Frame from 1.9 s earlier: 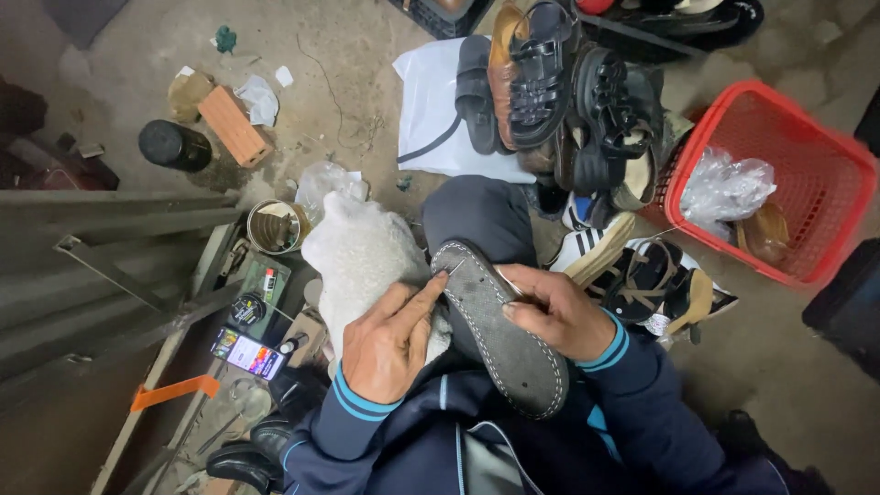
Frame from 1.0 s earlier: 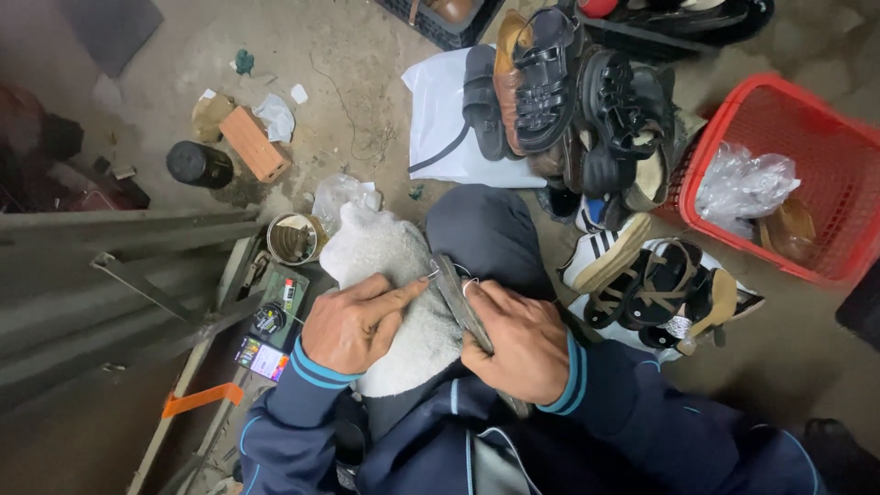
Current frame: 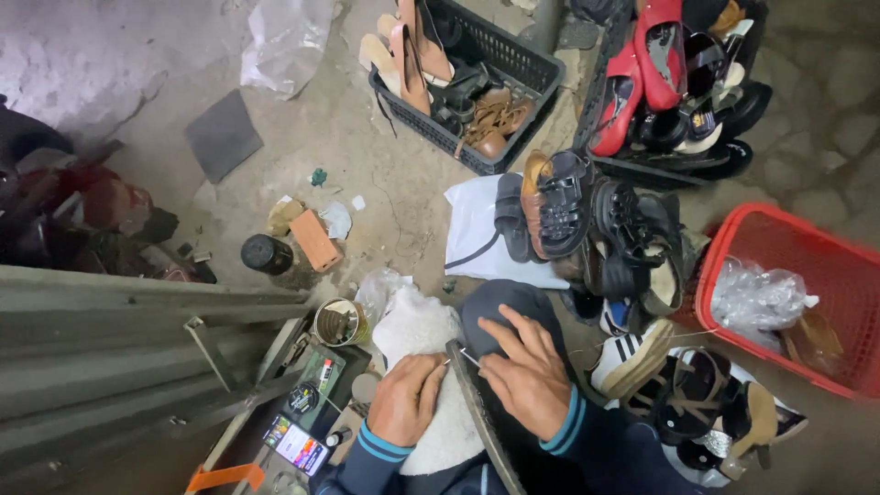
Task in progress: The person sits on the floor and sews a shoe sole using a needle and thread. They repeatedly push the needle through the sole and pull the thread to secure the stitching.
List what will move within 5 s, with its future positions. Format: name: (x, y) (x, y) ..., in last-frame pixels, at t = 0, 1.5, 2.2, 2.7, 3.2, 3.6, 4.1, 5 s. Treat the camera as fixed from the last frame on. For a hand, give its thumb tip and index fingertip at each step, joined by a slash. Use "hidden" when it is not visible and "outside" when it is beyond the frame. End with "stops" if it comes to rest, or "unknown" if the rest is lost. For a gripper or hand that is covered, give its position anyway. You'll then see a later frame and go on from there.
gray stitched shoe sole: (483, 419) (490, 423) (489, 423) (490, 427) (502, 421) (503, 419) (500, 414) (490, 414)
stitching awl needle: (445, 362) (428, 370) (442, 374) (452, 377) (453, 388) (466, 376) (446, 375) (451, 375)
white sewing thread: (470, 357) (445, 364) (492, 379) (490, 369) (463, 368) (471, 357) (464, 358) (491, 368)
left hand: (442, 370)/(448, 360) (460, 370)/(424, 383) (424, 375)/(413, 410) (450, 390)/(454, 381) (454, 384)/(439, 407) (459, 373)/(457, 380) (451, 382)/(447, 388) (451, 384)/(448, 389)
right hand: (480, 370)/(489, 371) (484, 360)/(458, 347) (523, 408)/(516, 405) (472, 419)/(478, 347) (490, 410)/(493, 386) (495, 405)/(498, 381) (493, 402)/(494, 376) (501, 390)/(523, 405)

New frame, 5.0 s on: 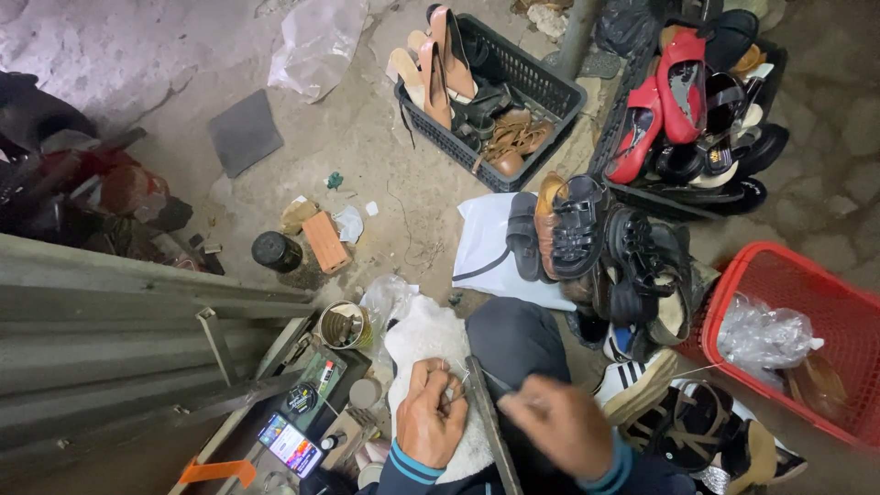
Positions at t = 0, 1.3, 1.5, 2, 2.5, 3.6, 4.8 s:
gray stitched shoe sole: (492, 429) (495, 422) (497, 423) (545, 412) (553, 409) (552, 414) (495, 406)
stitching awl needle: (457, 386) (473, 401) (473, 401) (440, 370) (507, 370) (505, 366) (465, 369)
white sewing thread: (496, 382) hidden hidden hidden (683, 349) (683, 349) (492, 365)
left hand: (456, 395)/(452, 400) (464, 400)/(459, 407) (469, 395)/(457, 407) (434, 394)/(439, 367) (486, 403)/(499, 378) (484, 390)/(502, 376) (443, 386)/(463, 373)
right hand: (505, 405)/(526, 423) (491, 473)/(503, 410) (489, 477)/(507, 413) (580, 415)/(571, 397) (591, 416)/(572, 397) (586, 430)/(569, 396) (494, 437)/(492, 384)

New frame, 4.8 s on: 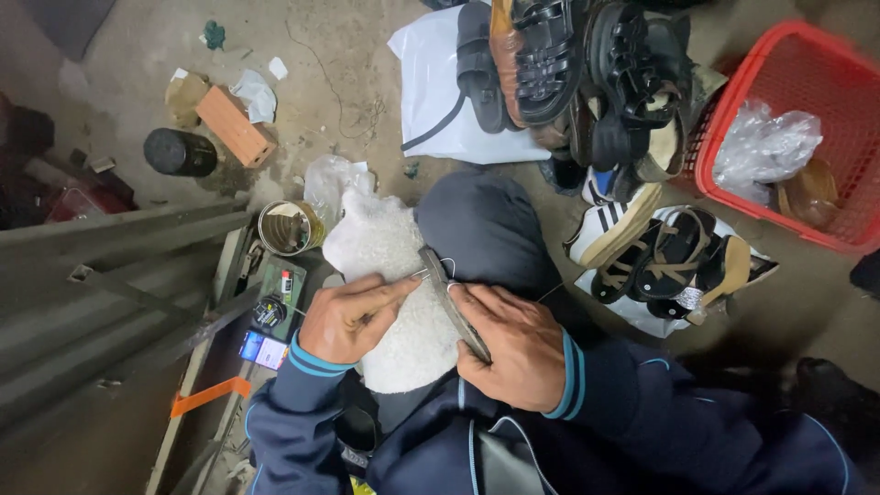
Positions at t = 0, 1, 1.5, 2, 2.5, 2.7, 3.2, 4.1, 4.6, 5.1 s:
gray stitched shoe sole: (459, 311) (436, 371) (455, 394) (506, 489) outside outside (436, 368) (417, 306) (412, 320) (412, 320)
stitching awl needle: (418, 275) (384, 316) (390, 334) (459, 388) (465, 424) (424, 420) (387, 366) (343, 302) (364, 317) (375, 289)
white sewing thread: (448, 269) (435, 269) (467, 293) (508, 343) (523, 374) (482, 382) (627, 304) (364, 273) (430, 277) (399, 283)
left hand: (396, 301)/(416, 281) (377, 340)/(382, 311) (393, 361)/(396, 336) (477, 416)/(465, 391) (479, 444)/(465, 435) (435, 443)/(436, 432) (387, 315)/(391, 315) (365, 292)/(338, 321) (371, 315)/(366, 333) (384, 293)/(376, 282)
right hand: (463, 345)/(453, 287) (429, 284)/(402, 245) (495, 325)/(496, 331) (516, 416)/(499, 397) (518, 464)/(505, 445) (482, 458)/(450, 445) (428, 321)/(385, 303) (414, 275)/(389, 265) (478, 286)/(468, 280) (407, 344)/(416, 333)

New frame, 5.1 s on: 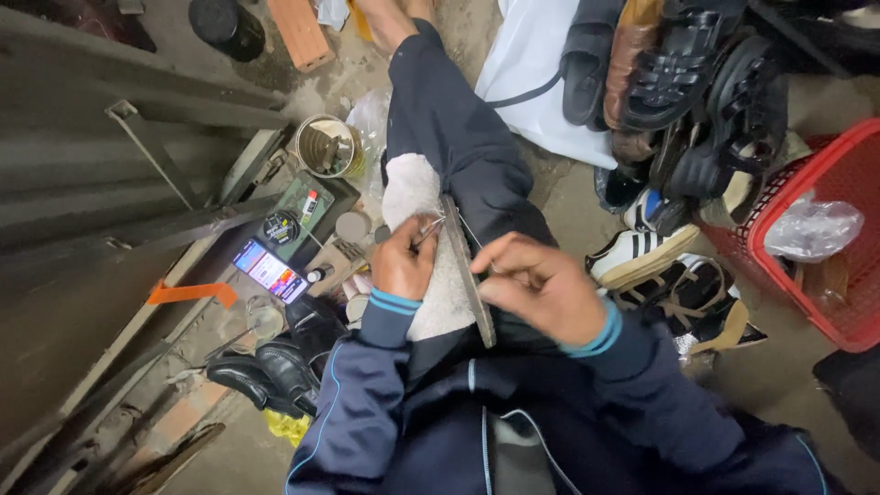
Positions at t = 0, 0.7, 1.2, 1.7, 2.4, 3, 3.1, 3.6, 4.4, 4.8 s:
gray stitched shoe sole: (467, 272) (482, 272) (476, 287) (481, 302) (476, 272) (506, 280) (505, 285) (546, 263) (582, 249) (578, 248)
stitching awl needle: (425, 231) (432, 231) (428, 246) (436, 240) (455, 238) (463, 233) (457, 230) (462, 237) (505, 235) (518, 234)
white sewing thread: (469, 231) (447, 216) (462, 239) (481, 265) (485, 257) hidden hidden hidden (733, 239) (733, 239)
left hand: (433, 238)/(428, 224) (431, 224)/(424, 230) (437, 245)/(439, 238) (442, 244)/(436, 238) (441, 242)/(438, 242) (459, 238)/(460, 223) (456, 237)/(456, 232) (459, 247)/(460, 240) (482, 272)/(493, 244) (496, 267)/(509, 248)
right hand: (479, 291)/(487, 283) (485, 285)/(488, 246) (464, 295)/(481, 239) (529, 276)/(496, 282) (471, 304)/(488, 263) (516, 299)/(523, 254) (519, 324)/(527, 257) (547, 282)/(583, 260) (604, 276)/(594, 294) (605, 283)/(603, 283)

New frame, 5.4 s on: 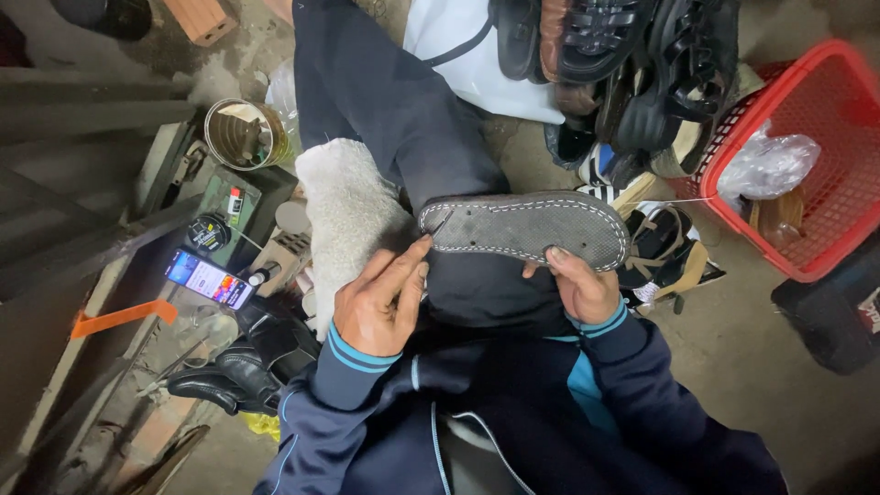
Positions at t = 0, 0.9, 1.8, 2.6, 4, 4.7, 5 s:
gray stitched shoe sole: (524, 230) (466, 309) (432, 332) (422, 315) (409, 288) stops
stitching awl needle: (437, 228) (414, 234) hidden (379, 256) (308, 284) (355, 261) (357, 257)
white sewing thread: (681, 201) (468, 233) (421, 257) (407, 249) (405, 249) (434, 310) (412, 242)
left hand: (419, 266)/(430, 240) (389, 253)/(417, 233) (383, 267)/(398, 258) (379, 261)/(375, 261) (341, 279)/(308, 305) (357, 268)/(347, 302) (356, 266)/(370, 283)
right hand: (548, 258)/(549, 265) (481, 346)/(449, 291) (434, 268)/(434, 265) (423, 257)/(393, 223) (423, 270)/(419, 251) (482, 390)/(476, 405) (419, 348)/(417, 282)

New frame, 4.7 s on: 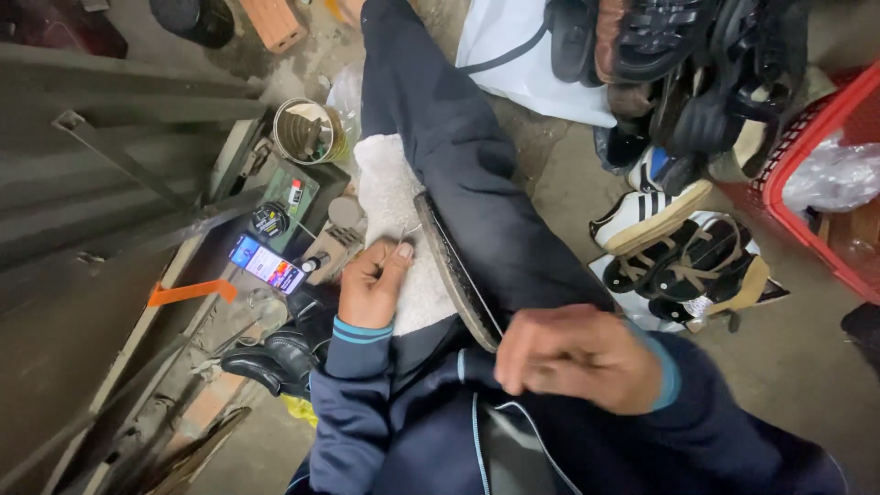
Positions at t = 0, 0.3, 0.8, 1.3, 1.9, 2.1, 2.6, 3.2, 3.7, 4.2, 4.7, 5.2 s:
gray stitched shoe sole: (457, 272) (454, 274) (498, 247) (474, 256) (468, 261) (476, 258) (510, 232) (517, 229) (524, 230) (528, 188) (487, 196) (477, 184)
stitching awl needle: (401, 242) (403, 240) (420, 213) (417, 213) (420, 214) (423, 213) (371, 242) (337, 245) (331, 240) (295, 210) (295, 193) hidden
white sewing thread: (474, 292) (456, 228) (438, 202) (432, 199) (471, 229) (500, 249) (726, 208) (726, 208) (726, 208) (709, 179) (488, 224) (453, 211)
small lighter with red top: (296, 191) (296, 191) (296, 191) (296, 191) (296, 191) (296, 191) (296, 191) (296, 191) (296, 191) (296, 191) (299, 192) (350, 219)
left hand: (404, 248)/(392, 281) (401, 249)/(413, 267) (433, 217)/(430, 211) (424, 218)/(419, 229) (421, 218)/(422, 227) (423, 216)/(422, 221) (392, 230)/(392, 226) (350, 240)/(354, 248) (339, 239)/(341, 244) (306, 211)/(290, 195) (307, 201)/(291, 205) (365, 222)/(345, 213)
right hand: (522, 357)/(514, 375) (458, 328)/(460, 262) (519, 282)/(519, 229) (485, 310)/(502, 266) (482, 331)/(495, 243) (493, 301)/(504, 250) (549, 233)/(551, 222) (571, 232)/(567, 216) (591, 243)/(578, 227) (557, 243)/(571, 209) (491, 266)/(515, 217) (468, 224)/(453, 223)

